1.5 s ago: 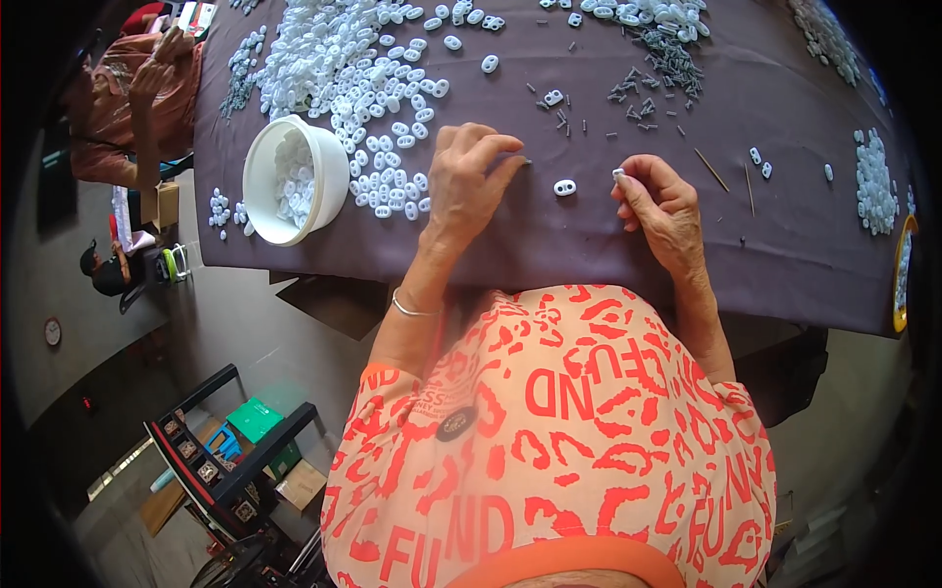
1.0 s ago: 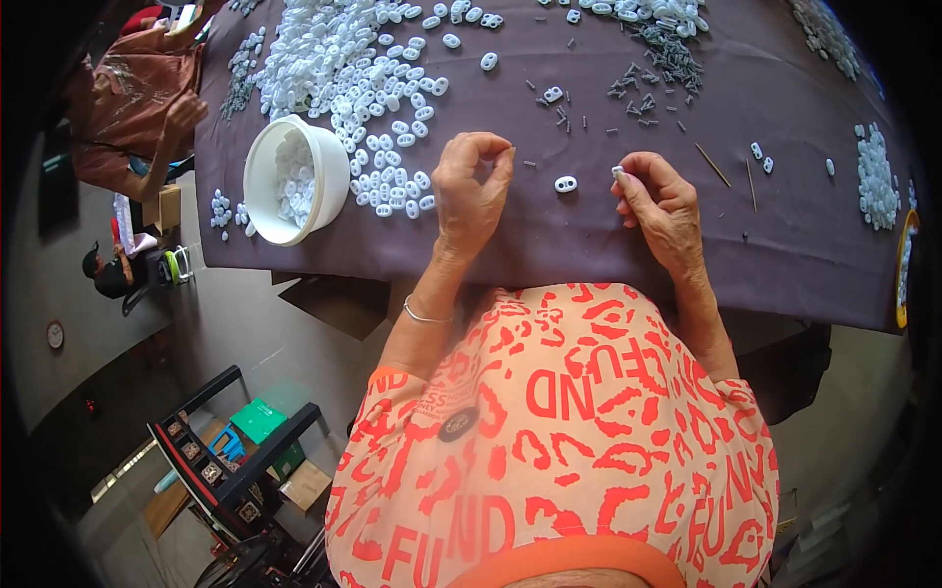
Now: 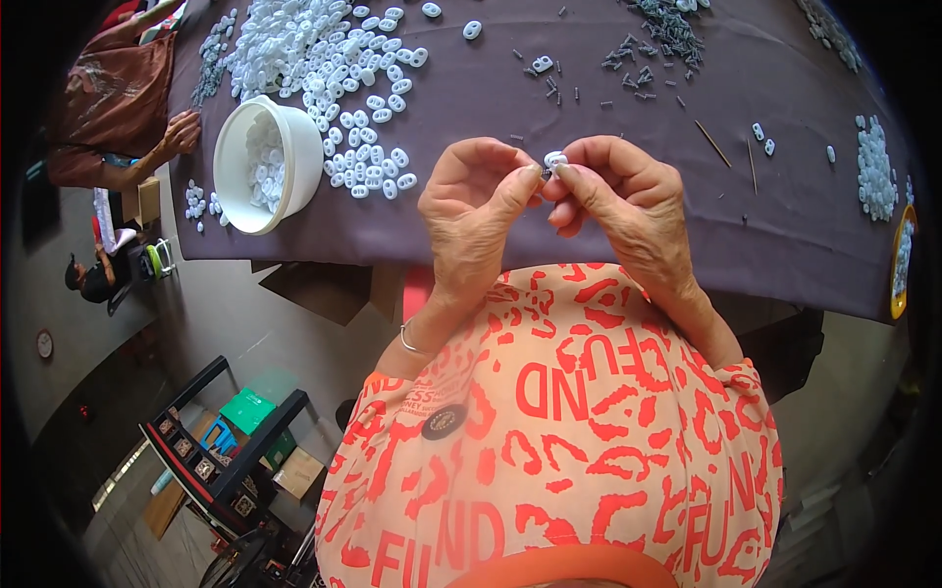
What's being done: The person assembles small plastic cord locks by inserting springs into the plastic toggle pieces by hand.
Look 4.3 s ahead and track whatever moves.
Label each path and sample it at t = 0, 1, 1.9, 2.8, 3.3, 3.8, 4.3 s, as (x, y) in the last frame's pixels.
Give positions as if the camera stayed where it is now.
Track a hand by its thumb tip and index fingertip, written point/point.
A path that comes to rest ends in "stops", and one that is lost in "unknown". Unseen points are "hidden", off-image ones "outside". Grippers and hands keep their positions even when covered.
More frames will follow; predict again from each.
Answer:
left hand: (528, 172)/(508, 149) (519, 172)/(508, 157) (532, 178)/(540, 175) (535, 180)/(540, 176) (541, 183)/(544, 181) (532, 177)/(542, 173) (546, 186)/(550, 184)
right hand: (569, 167)/(556, 161) (557, 166)/(546, 167) (557, 176)/(547, 171) (563, 179)/(552, 176) (563, 182)/(554, 185) stops

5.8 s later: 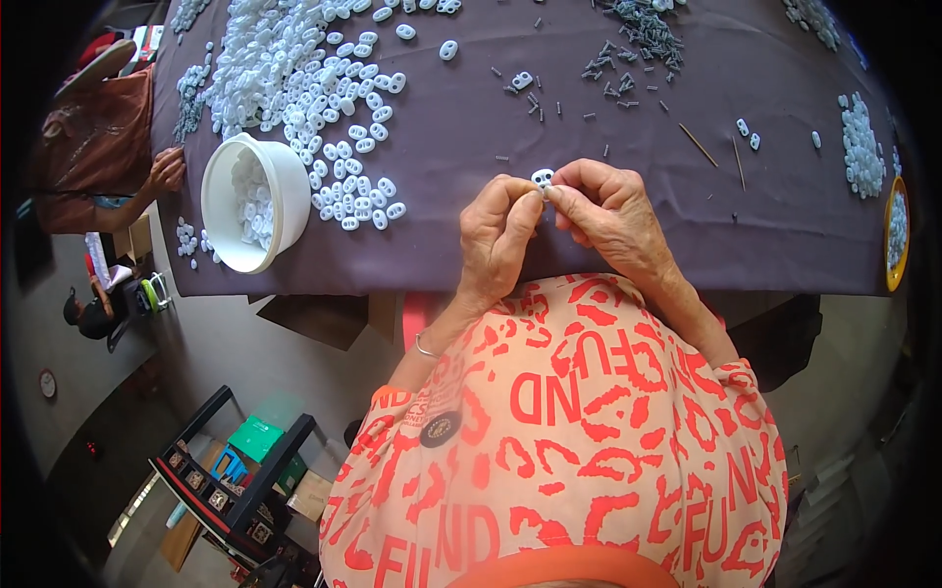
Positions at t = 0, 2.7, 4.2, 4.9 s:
small white cord lock plunger: (546, 187) (618, 136) (610, 145) (628, 142)
left hand: (534, 197)/(535, 200) outside (496, 255)/(488, 251) (489, 211)/(477, 201)
right hand: (551, 185)/(547, 191) (624, 138)/(619, 138) (615, 150)/(607, 152) (634, 146)/(626, 145)

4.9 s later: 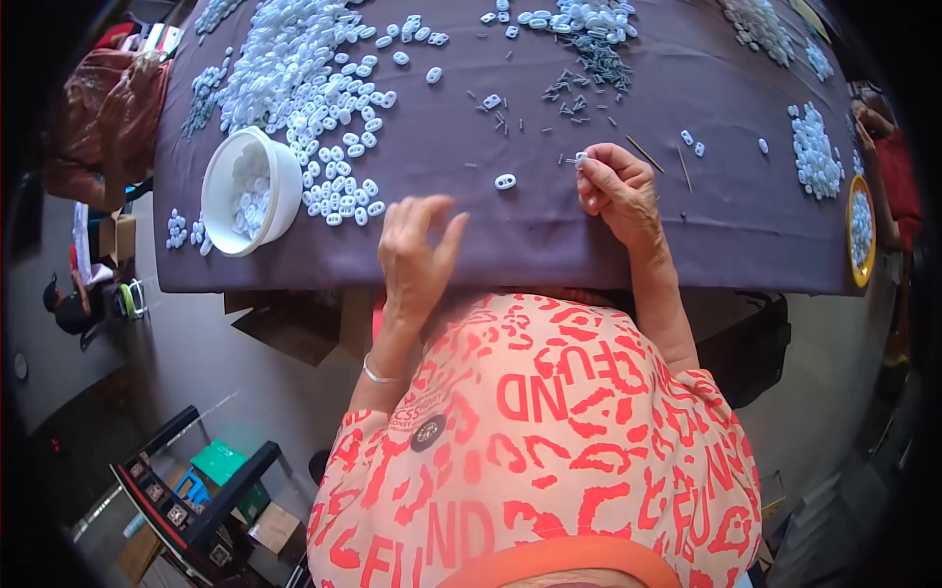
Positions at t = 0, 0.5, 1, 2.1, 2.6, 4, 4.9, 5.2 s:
small white cord lock plunger: (581, 157) (583, 162) (550, 189) (521, 237) (519, 238) hidden (528, 201) (522, 213)
white oval cord lock housing: (505, 181) (507, 193) (495, 212) (500, 245) (506, 244) (489, 221) (516, 200) (509, 214)
small metal spring: (571, 162) (573, 164) (537, 195) (513, 243) hidden hidden hidden hidden
left hand: (459, 217)/(449, 206) (509, 203)/(502, 191) (479, 210)/(492, 204) (493, 246)/(496, 240) (499, 247)/(503, 238) (486, 224)/(489, 224) (511, 204)/(515, 200) (505, 215)/(510, 211)
right hand: (587, 160)/(580, 160) (588, 165)/(580, 165) (557, 187)/(551, 191) (526, 240)/(527, 242) (527, 240)/(526, 244) (511, 220)/(504, 226) (538, 206)/(533, 209) (532, 216)/(529, 220)

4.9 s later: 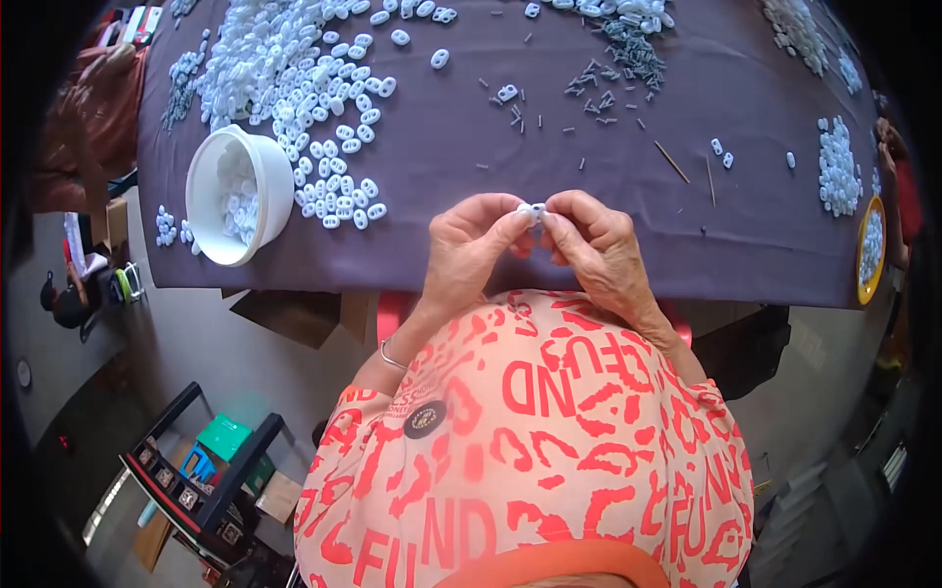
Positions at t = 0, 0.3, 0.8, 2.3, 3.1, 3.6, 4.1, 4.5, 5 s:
small white cord lock plunger: (539, 210) (532, 223) (532, 226) (526, 236) (521, 222) (523, 228) (521, 231) (519, 224) (518, 222)
white oval cord lock housing: (527, 213) (519, 228) (521, 229) (518, 240) (513, 229) (514, 232) (514, 235) (512, 230) (512, 228)
left hand: (521, 216)/(525, 208) (514, 228)/(519, 220) (515, 229)/(520, 221) (513, 239)/(516, 235) (508, 229)/(510, 223) unknown
right hand: (549, 217)/(543, 219) (543, 228)/(539, 230) (538, 229)/(534, 234) (533, 237)/(532, 245) (533, 223)/(528, 221) (532, 227)/(530, 233) (533, 234)/(528, 240) (526, 229)/(521, 235) (524, 224)/(523, 229)

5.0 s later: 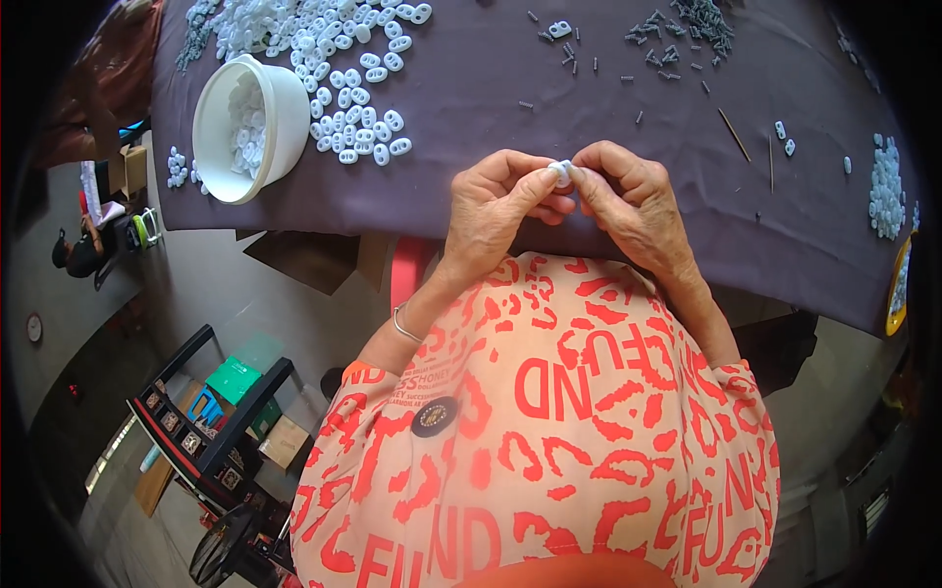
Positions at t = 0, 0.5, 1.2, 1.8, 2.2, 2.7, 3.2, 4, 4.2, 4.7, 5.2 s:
small white cord lock plunger: (567, 168) hidden hidden hidden hidden hidden hidden hidden hidden hidden (573, 199)
white oval cord lock housing: (559, 173) (566, 177) (572, 204) (567, 207) (564, 205) (563, 205) (567, 204) (567, 201) (566, 201) (569, 196) (566, 205)
left hand: (548, 170)/(554, 169) (538, 170)/(554, 172) (557, 202)/(564, 207) (554, 207)/(562, 210) (555, 207)/(562, 209) (553, 205)/(561, 209) (553, 201)/(560, 206) (555, 204)/(567, 203) (557, 204)/(567, 202) (561, 202)/(572, 204) (556, 203)/(564, 207)
right hand: (573, 171)/(571, 176) (569, 190)/(577, 167) (575, 219)/(587, 208) (569, 218)/(580, 213) (566, 217)/(575, 210) (562, 215)/(574, 213) (567, 216)/(572, 192) (568, 210)/(576, 200) (571, 212)/(578, 204) (570, 210)/(576, 196) (584, 194)/(579, 191)

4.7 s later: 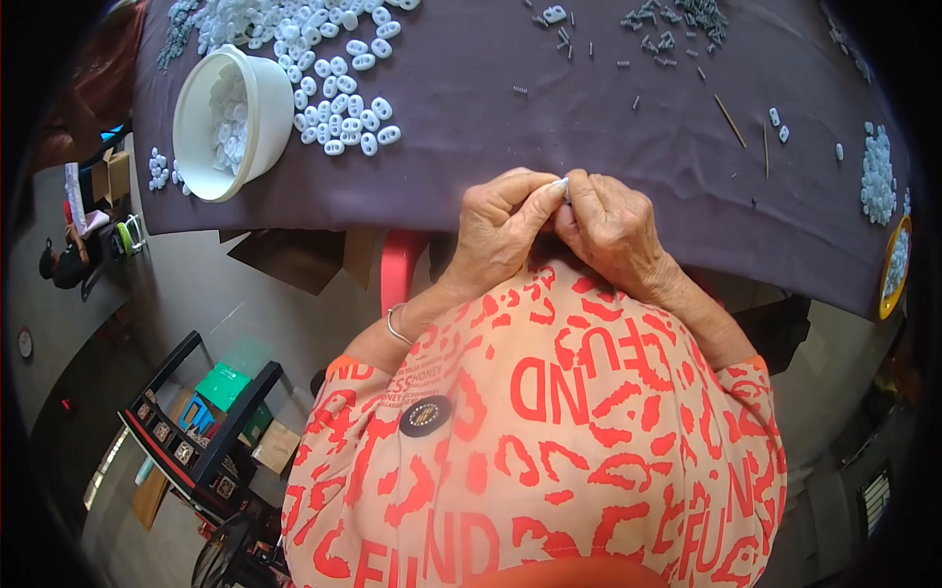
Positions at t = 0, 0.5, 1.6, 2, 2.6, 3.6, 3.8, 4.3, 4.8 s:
small white cord lock plunger: hidden (570, 189) (569, 182) (571, 182) (578, 175) (576, 192) (580, 192) (590, 180) (576, 185)
white oval cord lock housing: (565, 187) (563, 196) (560, 188) (563, 188) (553, 181) (549, 196) (544, 194) (516, 173) (489, 154)
left hand: (558, 192)/(568, 195) (553, 194)/(561, 198) (554, 183)/(558, 193) (550, 178)/(558, 191) (544, 176)/(551, 188) (541, 191)/(549, 200) (535, 190)/(544, 197) (536, 165)/(525, 156) (554, 195)/(546, 192)
right hand: (565, 201)/(572, 187) (582, 184)/(576, 181) (576, 181)/(572, 192) (579, 178)/(573, 192) (590, 173)/(584, 186) (585, 193)/(583, 201) (587, 193)/(583, 203) (598, 178)/(587, 190) (588, 192)/(577, 190)

